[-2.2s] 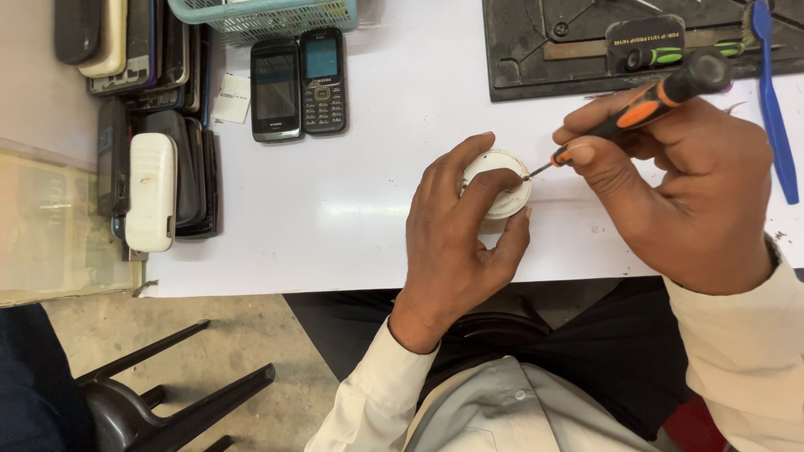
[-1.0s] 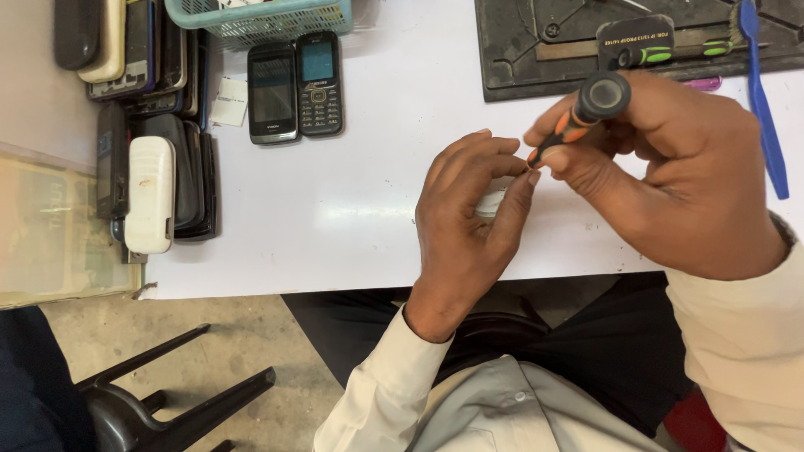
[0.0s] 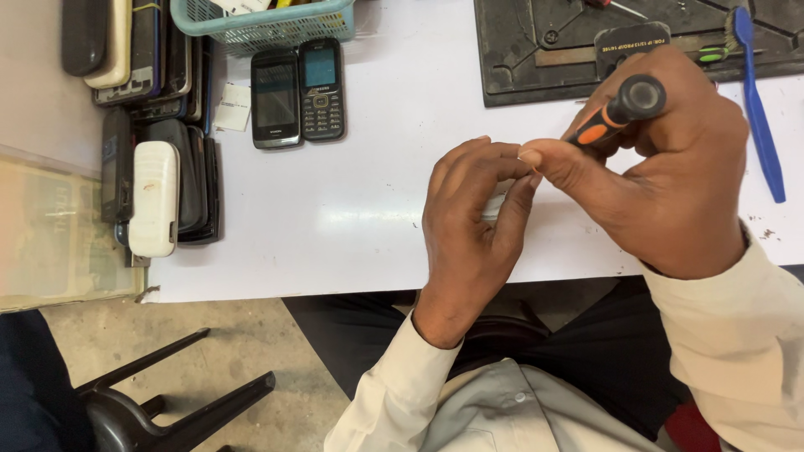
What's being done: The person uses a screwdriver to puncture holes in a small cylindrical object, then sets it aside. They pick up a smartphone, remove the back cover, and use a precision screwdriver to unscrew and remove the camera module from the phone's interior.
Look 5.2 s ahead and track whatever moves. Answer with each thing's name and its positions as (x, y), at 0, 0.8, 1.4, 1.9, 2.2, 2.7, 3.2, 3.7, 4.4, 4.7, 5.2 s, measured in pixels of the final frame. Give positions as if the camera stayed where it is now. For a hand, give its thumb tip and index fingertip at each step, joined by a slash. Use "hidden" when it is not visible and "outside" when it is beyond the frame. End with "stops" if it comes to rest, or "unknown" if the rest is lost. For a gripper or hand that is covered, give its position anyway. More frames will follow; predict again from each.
small yellow and white cylindrical speaker: (495, 202) (501, 207) (509, 201) (526, 201) (524, 202) (508, 197) (502, 204) (509, 206) (503, 208) (503, 209) (491, 217)
black and orange screwdriver: (593, 132) (586, 141) (589, 127) (623, 129) (620, 129) (589, 131) (581, 143) (596, 142) (574, 156) (578, 155) (566, 159)
left hand: (533, 178)/(529, 167) (544, 202)/(528, 176) (547, 183)/(543, 172) (566, 181)/(560, 169) (566, 187)/(558, 175) (545, 187)/(536, 166) (538, 194)/(530, 180) (546, 200)/(534, 180) (539, 206)/(522, 181) (537, 209)/(526, 181) (524, 200)/(519, 195)
right hand: (527, 150)/(579, 130) (538, 162)/(589, 145) (573, 154)/(572, 123) (564, 153)/(609, 131) (594, 152)/(596, 119) (547, 150)/(595, 133) (553, 166)/(552, 141) (539, 157)/(597, 140) (544, 172)/(555, 151) (536, 174)/(576, 157) (545, 187)/(545, 151)

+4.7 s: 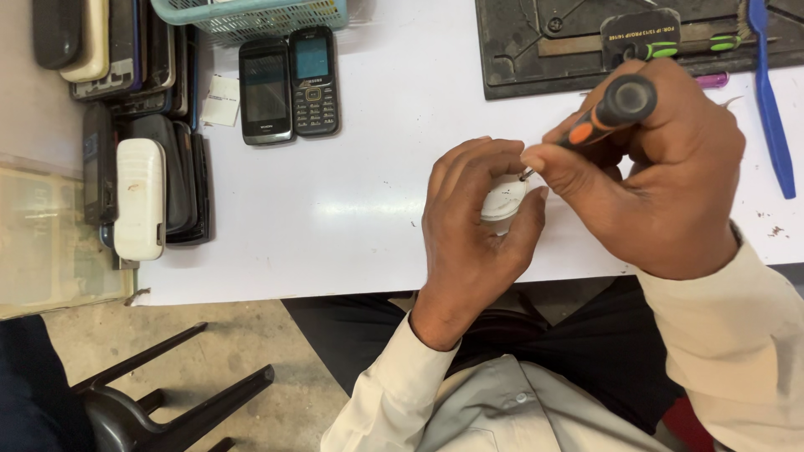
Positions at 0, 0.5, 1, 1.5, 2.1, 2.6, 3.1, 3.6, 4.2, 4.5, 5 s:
small yellow and white cylindrical speaker: (501, 196) (488, 204) (506, 215) (502, 216) (485, 205) (495, 211) (496, 213) (502, 216) (505, 217) (503, 224) (467, 218)
black and orange screwdriver: (585, 131) (572, 136) (583, 157) (593, 156) (560, 162) (573, 168) (661, 172) (639, 199) (643, 203) (642, 204) (632, 197)
left hand: (538, 194)/(526, 163) (523, 184)/(518, 179) (542, 213)/(524, 191) (539, 197)/(532, 192) (521, 210)/(481, 166) (529, 217)/(491, 176) (540, 231)/(474, 174) (530, 241)/(483, 182) (532, 254)/(474, 179) (505, 269)/(475, 187) (418, 230)/(459, 179)
right hand: (539, 154)/(583, 133) (550, 169)/(548, 127) (542, 180)/(580, 152) (546, 185)/(578, 154) (519, 180)/(533, 165) (521, 181)/(538, 166) (610, 174)/(617, 163) (613, 196)/(614, 192) (620, 197)/(621, 197) (619, 198)/(617, 200) (618, 186)/(612, 193)

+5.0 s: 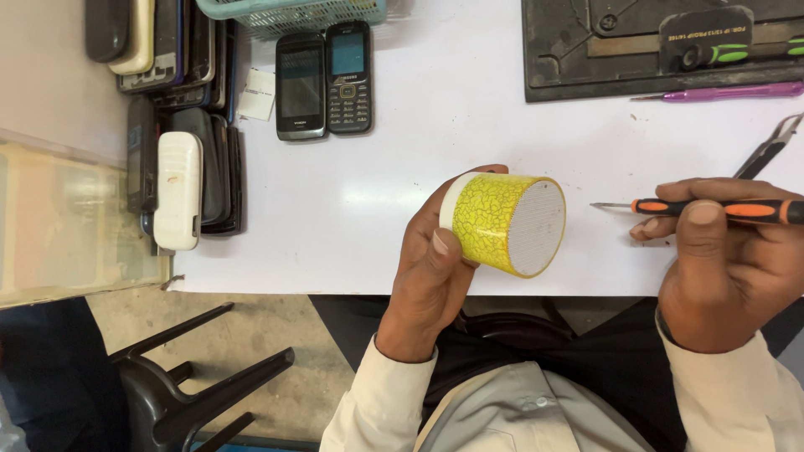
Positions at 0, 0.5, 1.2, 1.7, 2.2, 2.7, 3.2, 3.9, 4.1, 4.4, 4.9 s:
small yellow and white cylindrical speaker: (502, 225) (529, 216) (586, 244) (583, 246) (592, 243) (588, 241) (585, 246) (581, 241) (582, 236) stops
black and orange screwdriver: (710, 210) (695, 217) (650, 201) (672, 202) (653, 226) (667, 219) (669, 223) (664, 224) (664, 219) (662, 215) (656, 221)
left hand: (444, 238)/(494, 178) (531, 270)/(499, 180) (545, 295)/(546, 198) (548, 262)/(557, 184) (551, 291)/(561, 188) (547, 271)/(568, 186) (548, 276)/(570, 203) (554, 260)/(569, 188) (555, 254)/(569, 184) (547, 253)/(567, 178) (537, 264)/(572, 185)
right hand: (694, 196)/(682, 203) (664, 217)/(663, 190) (579, 294)/(612, 199) (561, 274)/(618, 227) (579, 290)/(624, 197) (566, 276)/(640, 223) (558, 275)/(634, 235) (554, 268)/(624, 234) (553, 268)/(624, 227) (552, 266)/(624, 221) (550, 268)/(612, 231)

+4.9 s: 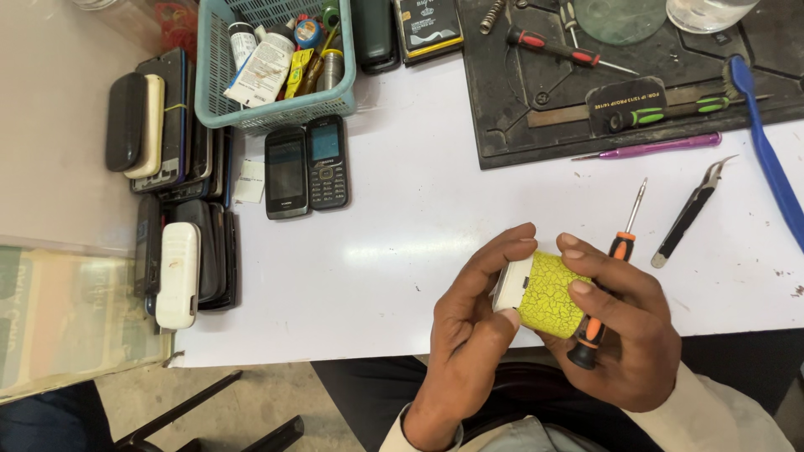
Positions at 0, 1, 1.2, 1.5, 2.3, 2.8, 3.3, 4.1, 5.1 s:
small yellow and white cylindrical speaker: (543, 293) (539, 298) (533, 295) (536, 281) (541, 294) (547, 297) (555, 293) (560, 292) (554, 288)
black and orange screwdriver: (612, 276) (614, 285) (609, 279) (603, 270) (595, 272) (604, 247) (618, 242) stops
left hand: (510, 325)/(531, 251) (510, 315)/(507, 244) (503, 301)/(502, 244) (510, 284)/(512, 233) (506, 318)/(516, 243) (517, 318)/(524, 258) (523, 311)/(529, 252) (520, 327)/(533, 256) (510, 319)/(517, 236)
right hand: (530, 324)/(571, 290) (529, 341)/(585, 282) (530, 345)/(584, 269) (533, 329)/(583, 239) (535, 340)/(572, 253) (540, 337)/(574, 256) (542, 335)/(588, 256) (546, 328)/(591, 253) (538, 327)/(587, 248)

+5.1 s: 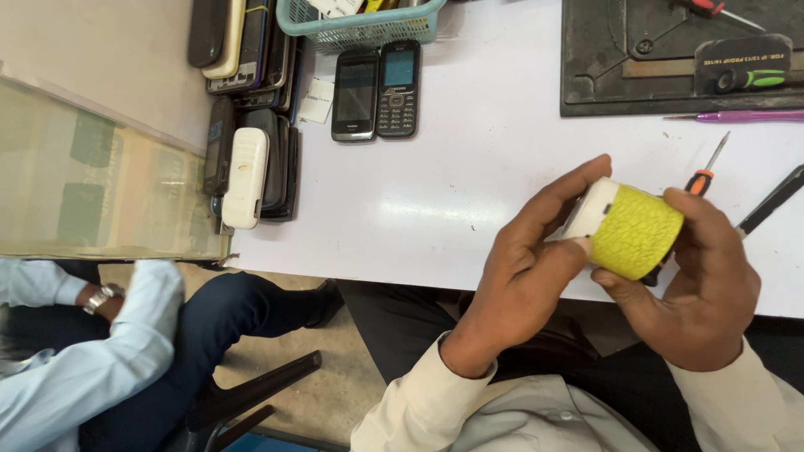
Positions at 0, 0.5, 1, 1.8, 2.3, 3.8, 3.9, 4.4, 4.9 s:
small yellow and white cylindrical speaker: (624, 229) (580, 207) (582, 211) (578, 211) stops
black and orange screwdriver: (697, 188) (683, 227) outside (714, 198) (685, 213) (627, 138) (633, 137) (633, 145) (618, 128)
left hand: (575, 250)/(597, 173) (599, 243)/(554, 158) (605, 251)/(566, 164) (593, 253)/(561, 167) (596, 249)/(563, 169) stops
right hand: (594, 269)/(668, 193) (623, 242)/(682, 195) (791, 211)/(773, 193) (669, 214)/(659, 195) (611, 222)/(632, 204) (572, 159)/(594, 140) (572, 157)/(593, 145) (575, 164)/(595, 147) (566, 157)/(587, 143)

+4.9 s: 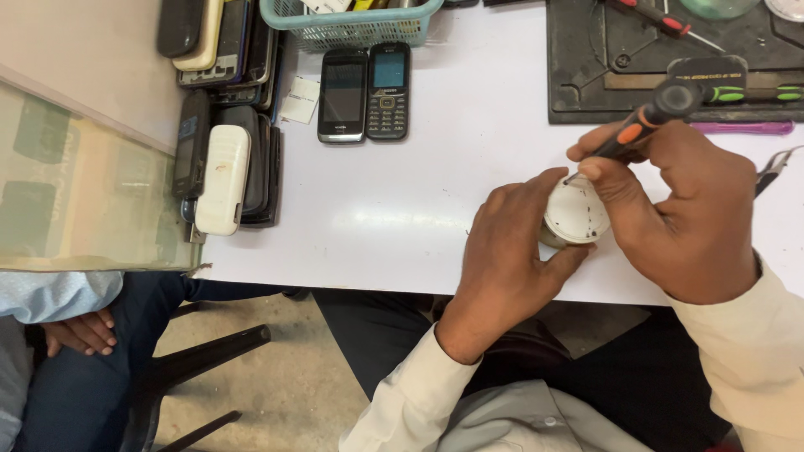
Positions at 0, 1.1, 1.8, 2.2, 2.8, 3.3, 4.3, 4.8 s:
small yellow and white cylindrical speaker: (575, 211) (577, 209) (561, 204) (592, 205) (600, 223) (558, 216) (559, 228) (554, 231)
black and orange screwdriver: (631, 132) (704, 149) (726, 199) (693, 179) (651, 217) (681, 222) (746, 351) (765, 319)
left hand: (589, 249)/(565, 171) (587, 249)/(553, 162) (591, 237)/(542, 160) (593, 207)/(575, 173) (592, 202)/(585, 198) (494, 165)/(576, 215) (501, 172)/(571, 221) (500, 174)/(571, 222)
right hand: (580, 159)/(597, 146) (643, 168)/(644, 145) (737, 197)/(708, 207) (674, 201)/(653, 200) (609, 267)/(614, 205) (653, 244)/(640, 200) (660, 297)/(664, 281) (706, 278)/(738, 244)

